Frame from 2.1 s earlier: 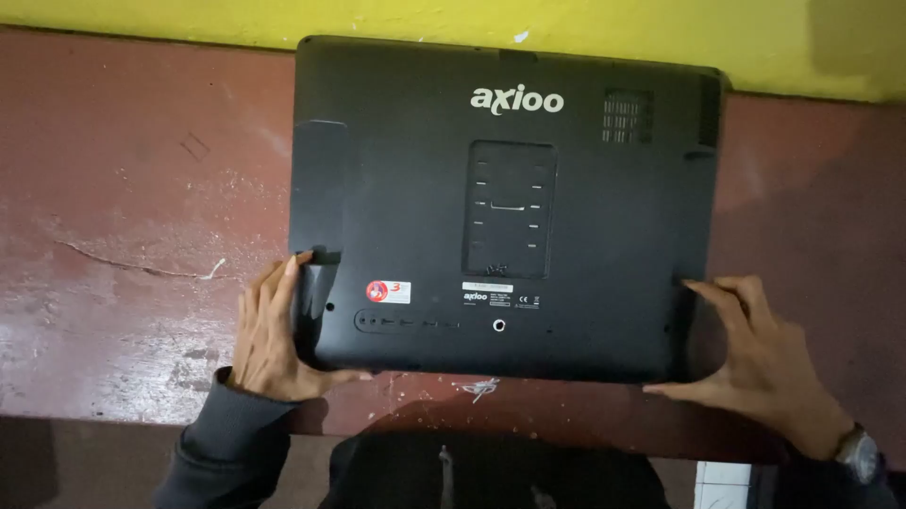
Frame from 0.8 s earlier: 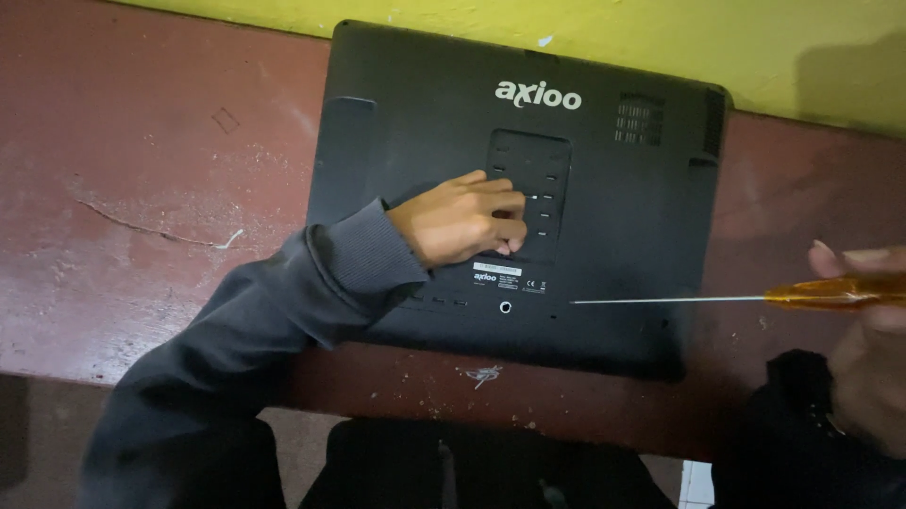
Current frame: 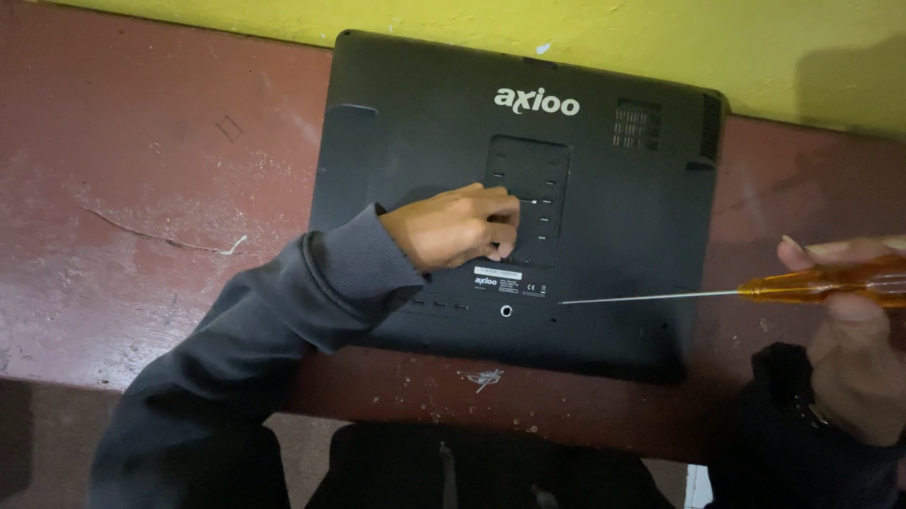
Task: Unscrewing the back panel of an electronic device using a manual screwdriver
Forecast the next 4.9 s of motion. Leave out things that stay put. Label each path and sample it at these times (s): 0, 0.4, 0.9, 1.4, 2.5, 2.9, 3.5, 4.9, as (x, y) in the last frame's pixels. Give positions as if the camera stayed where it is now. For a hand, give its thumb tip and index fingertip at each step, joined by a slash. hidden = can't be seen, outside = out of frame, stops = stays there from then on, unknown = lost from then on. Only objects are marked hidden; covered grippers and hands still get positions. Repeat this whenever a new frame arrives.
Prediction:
orange-handled screwdriver: (776, 290) (791, 277) (787, 273) (751, 252) (238, 86) (235, 89) (221, 88) (185, 111)
small dark screw: hidden (504, 244) (484, 259) (465, 246) hidden hidden hidden hidden
left hand: (497, 241)/(495, 255) (498, 241)/(499, 240) (478, 256)/(480, 214) (460, 246)/(460, 206) (296, 189)/(287, 137) (301, 191)/(288, 139) (303, 193)/(287, 141) (308, 182)/(299, 149)
right hand: (793, 264)/(839, 286) (814, 240)/(894, 315) (832, 246)/(825, 249) (869, 263)/(807, 227) (260, 74)/(199, 6) (251, 83)/(200, 10) (235, 83)/(177, 19) (145, 101)/(154, 80)

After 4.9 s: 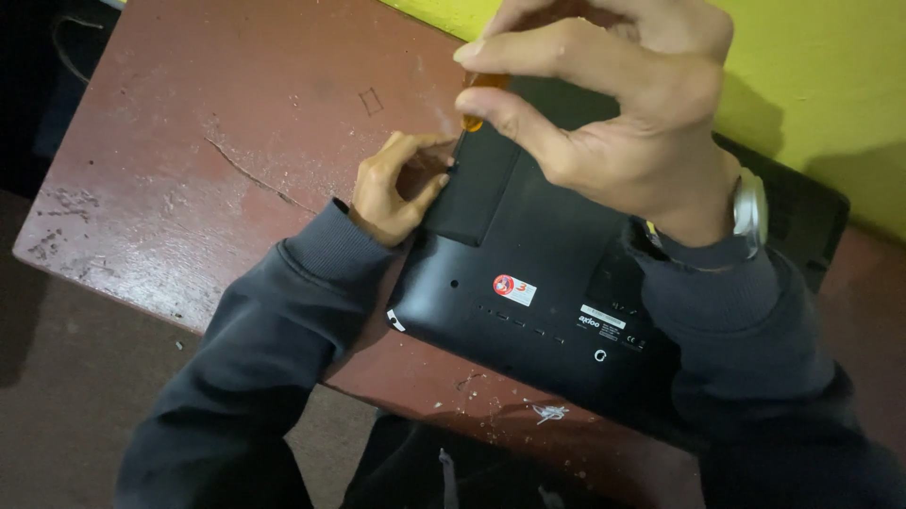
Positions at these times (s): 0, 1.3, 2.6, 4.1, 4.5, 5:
orange-handled screwdriver: (477, 99) (478, 89) (513, 67) (509, 71) (509, 76) (501, 88)
left hand: (444, 174)/(451, 141) (487, 168)/(460, 62) (521, 109)/(513, 59) (515, 113)/(506, 58) (523, 129)/(524, 59) (501, 114)/(510, 88)
right hand: (438, 78)/(470, 63) (446, 81)/(470, 39) (515, 58)/(507, 12) (456, 98)/(518, 20) (471, 65)/(509, 48) (500, 54)/(502, 56)

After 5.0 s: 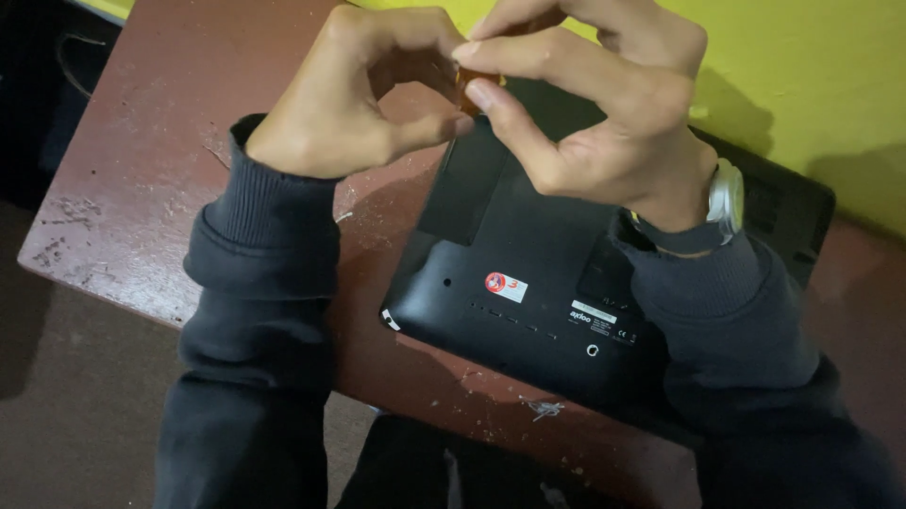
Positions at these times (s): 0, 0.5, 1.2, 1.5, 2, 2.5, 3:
left hand: (477, 116)/(482, 91) (485, 122)/(478, 72) (482, 126)/(476, 80) (502, 140)/(474, 79) (485, 138)/(471, 96) (478, 134)/(473, 114) (476, 125)/(459, 121)
right hand: (469, 59)/(469, 60) (486, 63)/(466, 46) (481, 62)/(457, 63) (441, 80)/(473, 56) (471, 66)/(463, 64) (446, 77)/(472, 67) (441, 77)/(473, 57)

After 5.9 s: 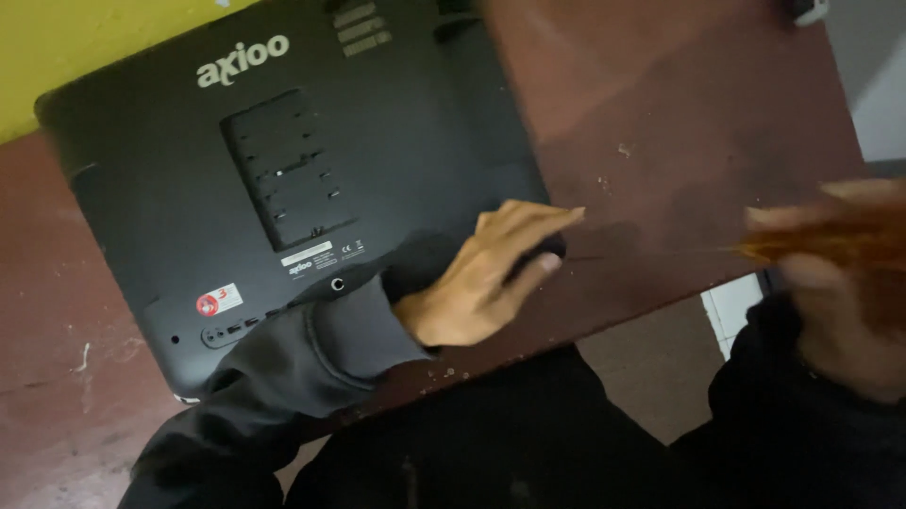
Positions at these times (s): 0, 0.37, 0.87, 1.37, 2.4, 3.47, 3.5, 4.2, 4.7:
orange-handled screwdriver: (772, 246) (697, 220) (685, 223) (780, 246) (732, 256) (666, 243) (666, 243) (655, 249) (647, 259)
left hand: (556, 264)/(577, 217) (589, 260)/(601, 248) (579, 257)/(595, 249) (581, 261)/(581, 235) (587, 270)/(595, 231) (581, 260)/(592, 249) stops
right hand: (800, 253)/(832, 196) (696, 239)/(796, 173) (681, 235)/(788, 177) (808, 263)/(784, 225) (725, 293)/(772, 248) (658, 268)/(744, 206) (654, 265)/(742, 204) (692, 296)/(687, 247) (681, 286)/(671, 245)

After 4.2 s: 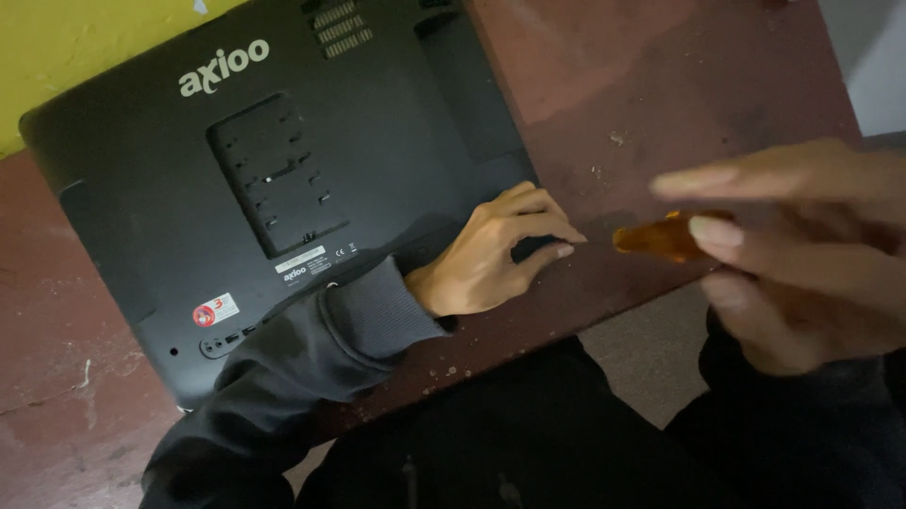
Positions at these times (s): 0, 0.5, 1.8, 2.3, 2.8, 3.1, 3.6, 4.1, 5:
orange-handled screwdriver: (646, 239) (638, 250) (636, 242) (643, 251) (641, 250) (640, 252) (639, 253) (634, 254) (640, 260)
right hand: (686, 286)/(678, 237) (675, 276)/(661, 235) (675, 252)/(702, 256) (724, 264)/(722, 239) (691, 282)/(695, 233) (664, 284)/(686, 230) (667, 281)/(697, 228) (667, 296)/(683, 243) (771, 243)/(732, 243)

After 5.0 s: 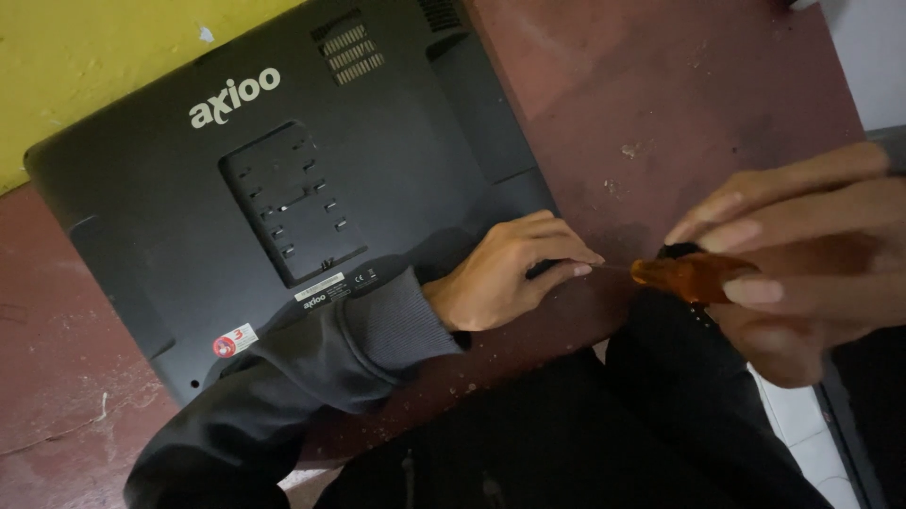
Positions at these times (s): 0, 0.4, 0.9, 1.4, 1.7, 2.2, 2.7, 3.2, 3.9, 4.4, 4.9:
right hand: (794, 255)/(758, 260) (740, 307)/(712, 256) (709, 307)/(715, 280) (707, 303)/(723, 283) (726, 306)/(718, 293) (691, 316)/(709, 281) (707, 318)/(718, 263) (730, 335)/(726, 288) (707, 325)/(727, 271) (712, 320)/(716, 294) (692, 318)/(711, 283)

